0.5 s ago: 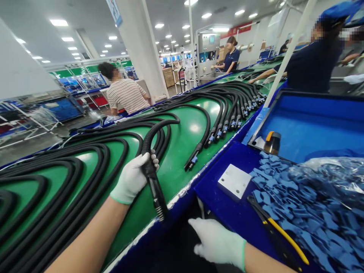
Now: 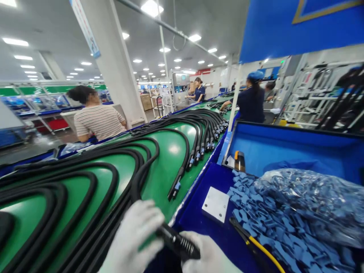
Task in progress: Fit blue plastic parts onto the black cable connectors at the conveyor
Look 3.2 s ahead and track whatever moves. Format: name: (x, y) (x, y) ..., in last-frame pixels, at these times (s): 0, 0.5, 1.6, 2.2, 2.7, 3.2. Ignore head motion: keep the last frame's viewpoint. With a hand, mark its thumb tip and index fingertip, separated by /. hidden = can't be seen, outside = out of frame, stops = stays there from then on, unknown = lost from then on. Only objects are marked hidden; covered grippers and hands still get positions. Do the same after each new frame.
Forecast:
black corrugated hose with connector: (145, 168) (167, 174) (169, 170) (172, 170) (177, 170) (179, 168)
yellow and black pliers: (253, 243) (257, 239) (241, 246) (238, 250) (238, 247) (251, 237)
left hand: (158, 226)/(160, 216) (208, 248)/(213, 249) (210, 222)/(211, 215) (214, 226)/(216, 218) (224, 219)/(225, 213) (227, 213)/(224, 201)
right hand: (187, 272)/(175, 248) (271, 266)/(269, 260) (242, 269)/(227, 258) (235, 267)/(235, 268) (234, 263)/(236, 259) (260, 261)/(246, 237)

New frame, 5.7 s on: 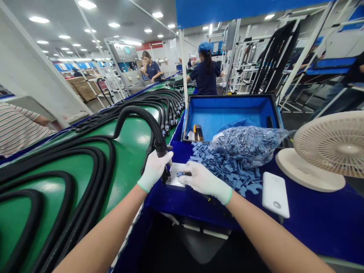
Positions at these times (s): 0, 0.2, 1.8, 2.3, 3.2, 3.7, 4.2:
black corrugated hose with connector: (139, 112) (142, 116) (141, 132) stops
black corrugated hose with connector: (112, 158) (112, 158) (85, 159) (96, 160) (112, 161) (114, 163) (131, 164)
yellow and black pliers: hidden hidden (213, 201) (202, 198) (184, 193) (185, 194) hidden
small blue plastic clip: (180, 174) (172, 167) (140, 171) stops
left hand: (174, 152)/(173, 149) (172, 153)/(172, 149) (107, 185)/(101, 180) unknown
right hand: (183, 179)/(183, 183) (174, 173)/(177, 176) (139, 264)/(134, 230) unknown

